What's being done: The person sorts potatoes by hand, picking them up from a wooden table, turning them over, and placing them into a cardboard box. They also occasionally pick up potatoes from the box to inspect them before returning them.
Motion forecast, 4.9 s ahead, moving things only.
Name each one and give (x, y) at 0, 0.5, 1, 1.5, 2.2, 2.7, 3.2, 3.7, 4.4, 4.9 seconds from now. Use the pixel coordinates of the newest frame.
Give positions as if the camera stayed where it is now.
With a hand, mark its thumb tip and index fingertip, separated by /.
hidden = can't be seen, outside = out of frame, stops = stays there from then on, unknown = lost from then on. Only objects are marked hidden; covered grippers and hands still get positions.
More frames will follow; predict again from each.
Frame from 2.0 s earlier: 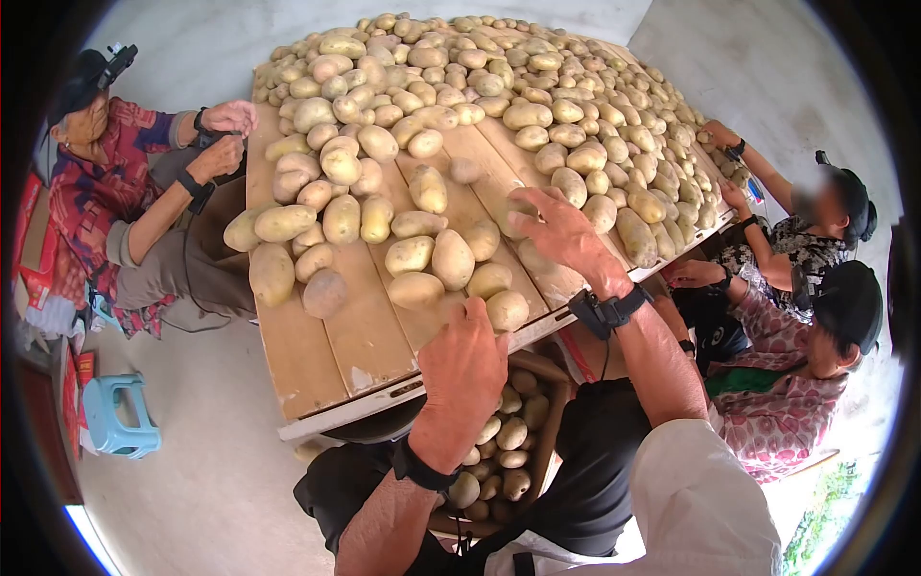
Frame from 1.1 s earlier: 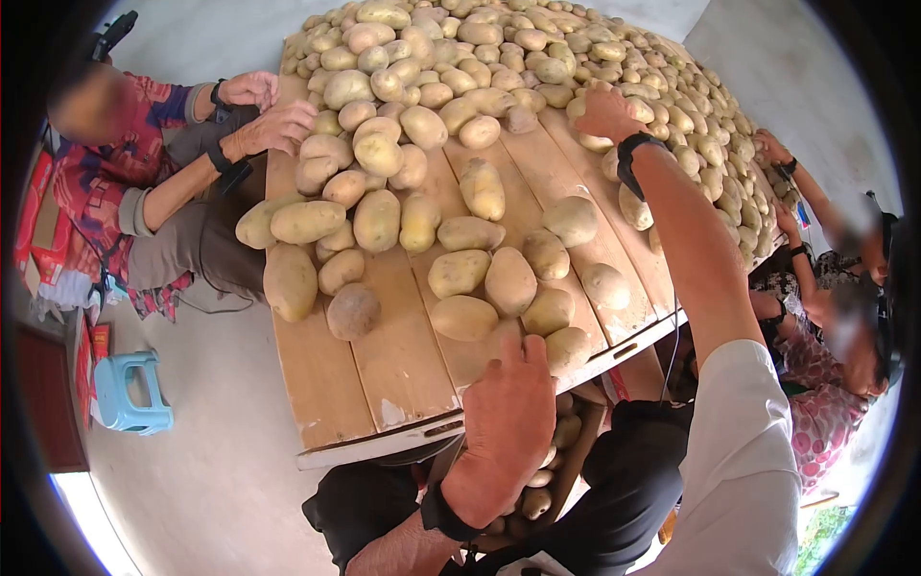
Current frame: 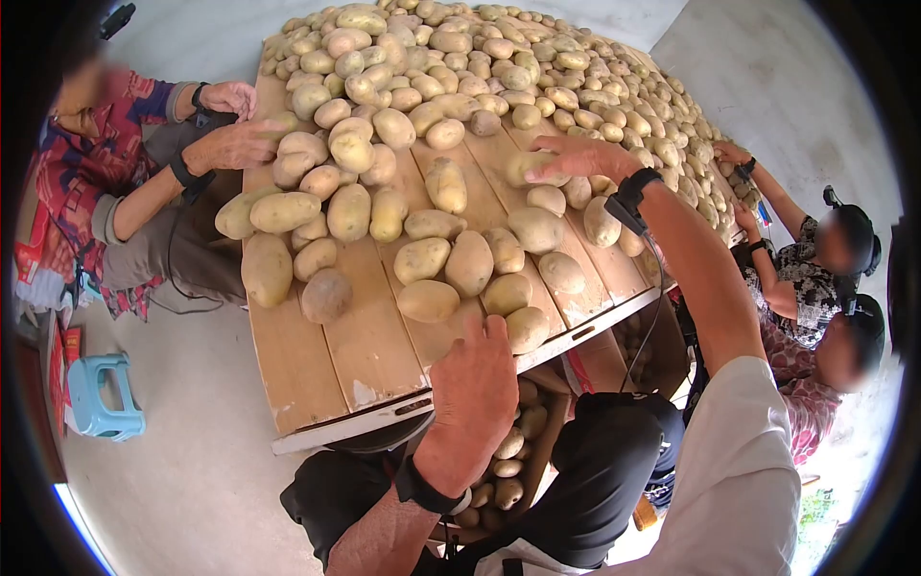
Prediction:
small round pale potato: (561, 272) (561, 272) (561, 272) (561, 272) (561, 272) (561, 272) (561, 272) (561, 272) (582, 325) (610, 389)
large oblong pale potato: (532, 168) (513, 205) (490, 192) stops
small yellowish potato: hidden hidden (529, 121) (536, 134) (467, 159) (458, 167) (459, 167) (459, 167) (459, 167) hidden
left hand: (510, 361)/(491, 340) (513, 366)/(492, 346) (512, 365)/(491, 346) (515, 363)/(494, 345) (518, 357)/(496, 341) (543, 346)/(519, 336) (550, 344)/(526, 339) (540, 362)/(516, 344) (506, 431)/(479, 419) (539, 426)/(528, 409)
right hand: (528, 177)/(532, 149) (509, 196)/(501, 182) (535, 110)/(544, 101) (505, 124)/(523, 114) (466, 152)/(477, 144) (464, 173)/(470, 154) (502, 182)/(495, 155) (581, 225)/(570, 198) (570, 344)/(581, 306) (640, 358)/(611, 356)

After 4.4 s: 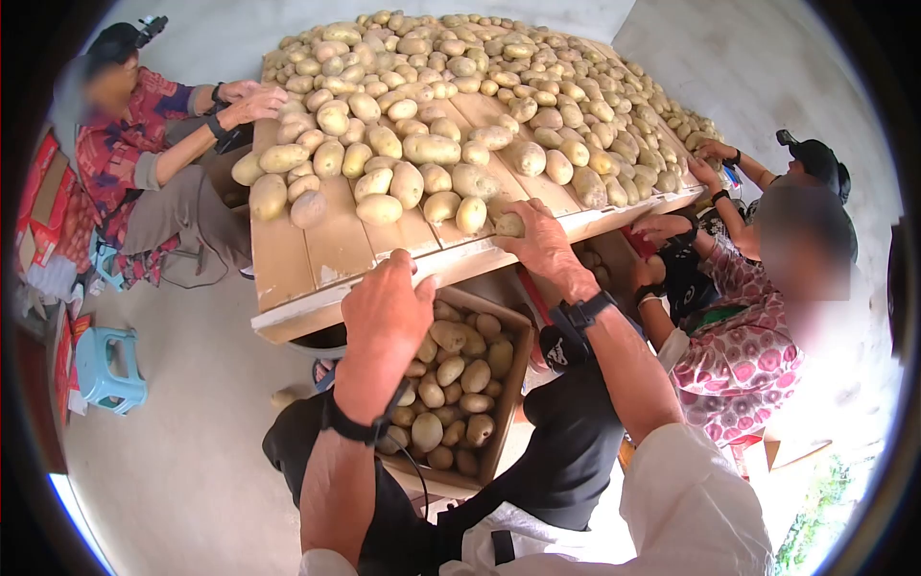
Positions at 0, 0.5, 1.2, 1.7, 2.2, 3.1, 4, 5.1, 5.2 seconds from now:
small round pale potato: (508, 226) (511, 247) (459, 233) (449, 291) (428, 338) hidden hidden hidden hidden
round yellow potato: (471, 215) (471, 215) (471, 215) (471, 215) (471, 215) (468, 202) (457, 315) hidden hidden
left hand: (428, 281)/(407, 272) (452, 269)/(446, 262) (485, 251)/(473, 214) (476, 302)/(482, 286) (448, 345)/(440, 318) (426, 296)/(412, 283) (419, 270)/(405, 262) (423, 233)/(414, 220) (439, 222)/(426, 199)
right hand: (500, 243)/(507, 214) (543, 222)/(515, 221) (566, 214)/(508, 213) (569, 216)/(541, 213) (537, 204)/(502, 197) (473, 207)/(476, 190) (445, 319)/(434, 298) (447, 316)/(439, 309) (451, 316)/(445, 311)

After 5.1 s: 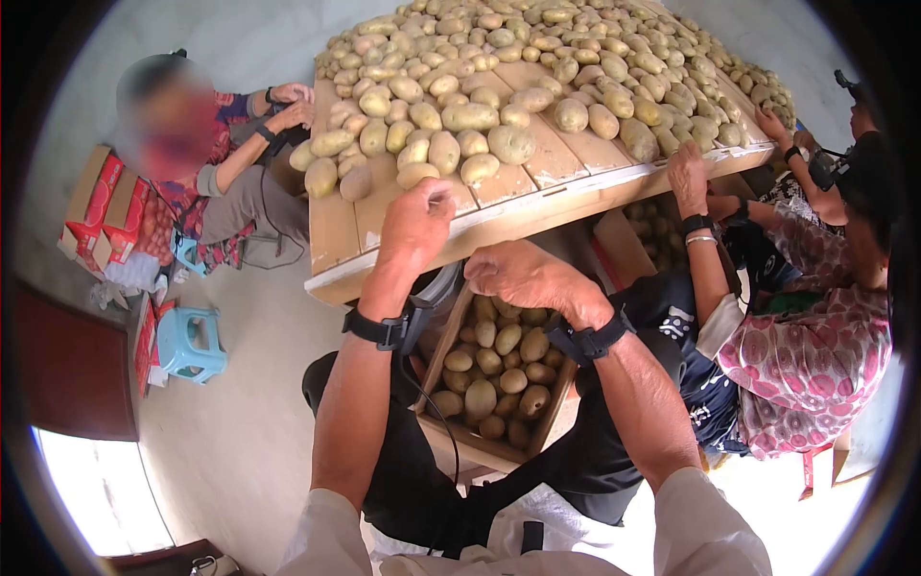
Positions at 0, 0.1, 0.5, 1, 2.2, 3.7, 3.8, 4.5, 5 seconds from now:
oval yellow-green potato: (479, 168) (479, 168) (482, 167) (474, 174) (484, 197) (486, 196) (489, 201) (501, 310) (505, 302)
left hand: (453, 203)/(446, 191) (467, 190)/(456, 170) (488, 184)/(478, 154) (469, 176)/(467, 171) (467, 199)/(481, 181) (467, 197)/(487, 184) (472, 201)/(489, 188) (433, 233)/(449, 223) (440, 330)/(449, 317)
right hand: (475, 284)/(473, 277) (481, 283)/(479, 279) (502, 288)/(499, 278) (520, 268)/(515, 259) (519, 196)/(514, 187) (503, 202)/(509, 188) (499, 209)/(503, 197) (507, 322)/(497, 306) (511, 332)/(509, 317)

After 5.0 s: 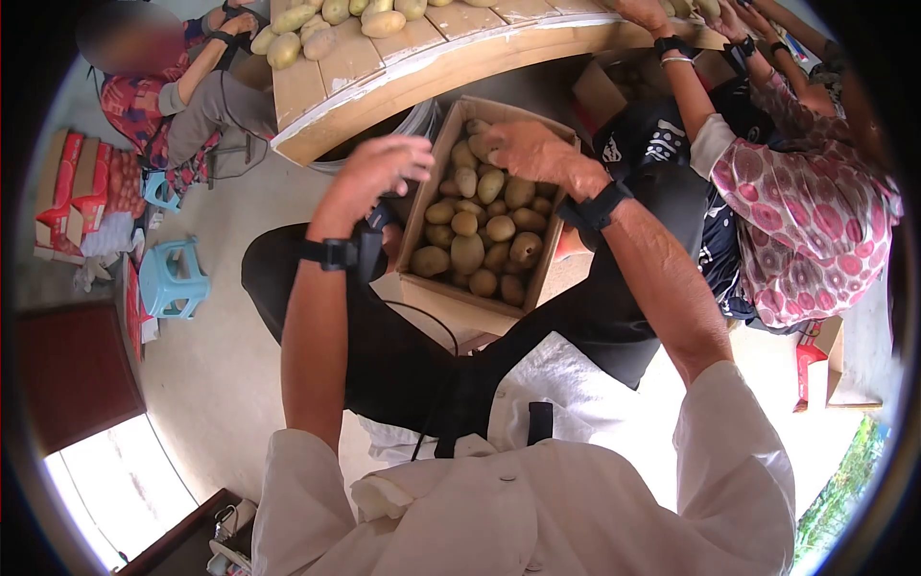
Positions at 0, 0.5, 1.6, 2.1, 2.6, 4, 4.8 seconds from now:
large potato with a dark spot: (525, 251) hidden (458, 136) (422, 123) (432, 136) (459, 150) (472, 162)
left hand: (416, 154)/(425, 147) (456, 264)/(456, 259) (438, 160)/(460, 146) (377, 118)/(436, 99) (392, 128)/(431, 104) (453, 161)/(444, 127) (456, 172)/(447, 134)
right hand: (493, 158)/(489, 148) (503, 261)/(506, 249) (461, 171)/(465, 110) (498, 107)/(477, 83) (501, 109)/(477, 101) (456, 180)/(446, 119) (481, 197)/(451, 135)

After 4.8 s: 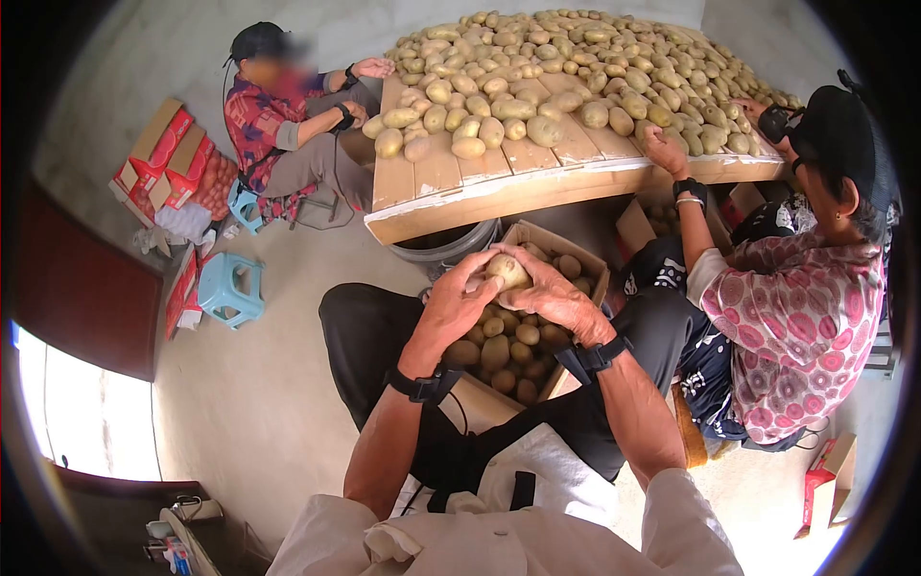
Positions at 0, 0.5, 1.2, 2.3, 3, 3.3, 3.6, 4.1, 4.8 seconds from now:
large potato with a dark spot: (505, 274) (503, 292) (474, 260) (406, 166) (389, 165) stops
left hand: (494, 279)/(494, 250) (489, 281)/(501, 272) (463, 261)/(477, 251) (406, 177)/(386, 162) (381, 185)/(368, 164) (372, 186)/(353, 169) (362, 188)/(344, 171) (352, 233)/(336, 202) (190, 265)/(187, 241)
right hand: (506, 300)/(496, 251) (503, 295)/(498, 262) (500, 267)/(500, 248) (476, 303)/(473, 278) (473, 300)/(469, 283) (505, 295)/(500, 277) (549, 240)/(552, 228) (571, 178)/(560, 175) (541, 198)/(532, 195)

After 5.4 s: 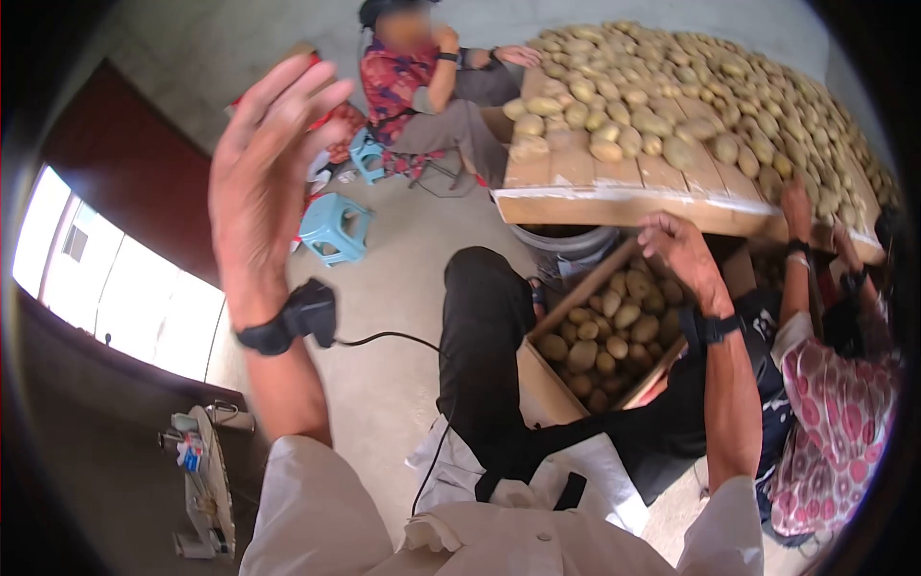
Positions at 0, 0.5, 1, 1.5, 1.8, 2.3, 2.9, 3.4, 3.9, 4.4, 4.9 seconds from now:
left hand: (293, 99)/(303, 62) (393, 45)/(398, 22) (507, 132)/(497, 102) (511, 185)/(501, 146) (526, 190)/(532, 156) (546, 191)/(545, 159) (530, 195)/(528, 172) (522, 202)/(526, 176) (529, 204)/(529, 186) (410, 156)/(417, 137) (268, 207)/(272, 178)
right hand: (651, 237)/(638, 228) (482, 353)/(468, 310) (502, 329)/(508, 280) (507, 341)/(505, 315) (507, 340)/(508, 318) (512, 337)/(513, 317) (508, 342)/(511, 320) (509, 341)/(512, 326) (500, 340)/(502, 327) (521, 329)/(512, 309) (610, 255)/(585, 254)

